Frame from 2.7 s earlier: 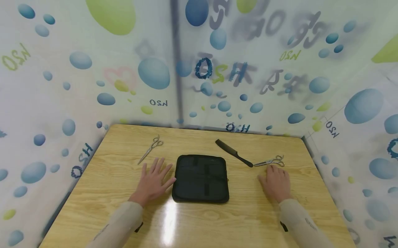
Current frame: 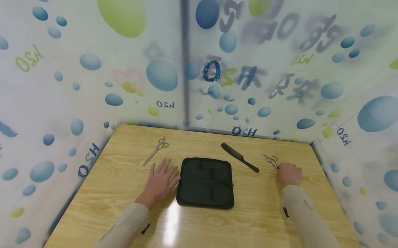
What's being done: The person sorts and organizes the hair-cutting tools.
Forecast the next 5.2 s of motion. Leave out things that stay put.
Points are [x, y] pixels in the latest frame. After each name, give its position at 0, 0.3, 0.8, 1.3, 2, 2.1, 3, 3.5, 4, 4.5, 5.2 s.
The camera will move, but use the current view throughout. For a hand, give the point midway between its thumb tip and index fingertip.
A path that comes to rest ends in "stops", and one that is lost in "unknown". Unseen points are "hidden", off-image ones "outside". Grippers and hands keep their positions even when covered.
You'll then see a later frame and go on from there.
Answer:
silver thinning scissors: [276, 166] [276, 167] [276, 168] [264, 164] [236, 162] [232, 163] [211, 177] [208, 179] [205, 180] [198, 176] [184, 167]
right hand: [278, 171] [277, 174] [276, 174] [266, 168] [237, 164] [234, 165] [211, 176] [207, 178] [204, 178] [206, 172] [223, 172]

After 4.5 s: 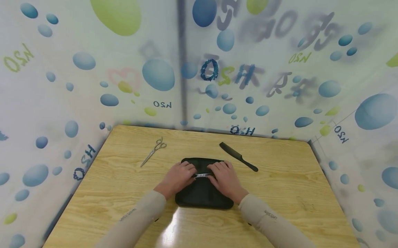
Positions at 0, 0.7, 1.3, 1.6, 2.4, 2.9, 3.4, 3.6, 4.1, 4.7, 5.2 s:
silver thinning scissors: [197, 176] [183, 167] [177, 166] [178, 166] [179, 165] [179, 164] [183, 164] [184, 164] [188, 164] [191, 164] [192, 164]
left hand: [192, 176] [175, 168] [170, 167] [170, 167] [172, 166] [174, 165] [177, 164] [178, 164] [181, 164] [184, 164] [186, 164]
right hand: [205, 172] [222, 172] [222, 181] [222, 182] unknown

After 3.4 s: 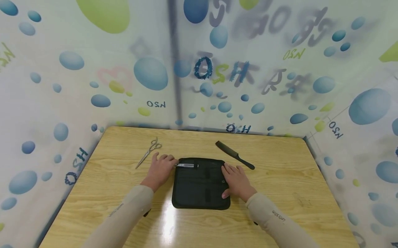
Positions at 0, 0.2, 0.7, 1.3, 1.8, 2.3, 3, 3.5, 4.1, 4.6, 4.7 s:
silver thinning scissors: [179, 165] [180, 164] [183, 165] [186, 164] [188, 164] [188, 165] [189, 165] [189, 165] stops
left hand: [172, 165] [174, 165] [177, 164] [180, 164] [182, 164] [182, 165] [177, 163] [178, 165] stops

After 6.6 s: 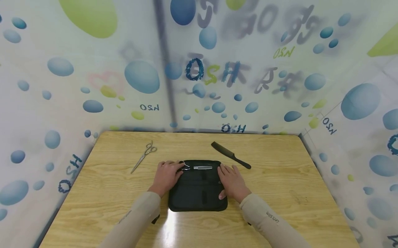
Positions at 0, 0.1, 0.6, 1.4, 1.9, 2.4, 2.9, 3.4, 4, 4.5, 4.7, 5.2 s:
left hand: [181, 168] [181, 168] [182, 168] [183, 168] [184, 167] [184, 167] [181, 166] [156, 160] [138, 160] [136, 163] [135, 163] [139, 168]

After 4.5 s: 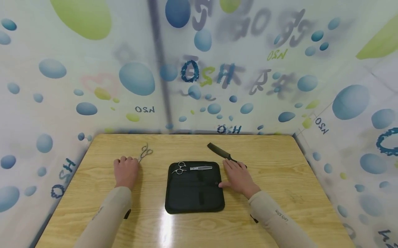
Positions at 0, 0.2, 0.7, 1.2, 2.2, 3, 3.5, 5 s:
silver pointed cutting scissors: [140, 160] [141, 160] [144, 163] [151, 164] [188, 169] [199, 179] [203, 180] [221, 175]
left hand: [131, 165] [130, 166] [135, 171] [142, 169] [177, 173] [192, 179] [193, 179] [166, 185]
right hand: [218, 173] [218, 173] [218, 173] [215, 174] [208, 170] [200, 178] [201, 180] [221, 175]

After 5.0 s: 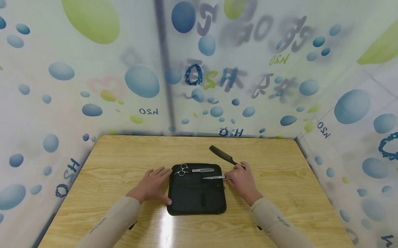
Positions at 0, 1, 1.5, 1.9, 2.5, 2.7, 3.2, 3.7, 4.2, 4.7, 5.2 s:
silver pointed cutting scissors: [223, 177] [221, 177] [217, 177] [215, 178] [211, 178] [210, 178] [208, 179] stops
right hand: [223, 177] [219, 178] [216, 178] [214, 178] [211, 179] [210, 179] [208, 180] [207, 179] [215, 178] [216, 181] [213, 179]

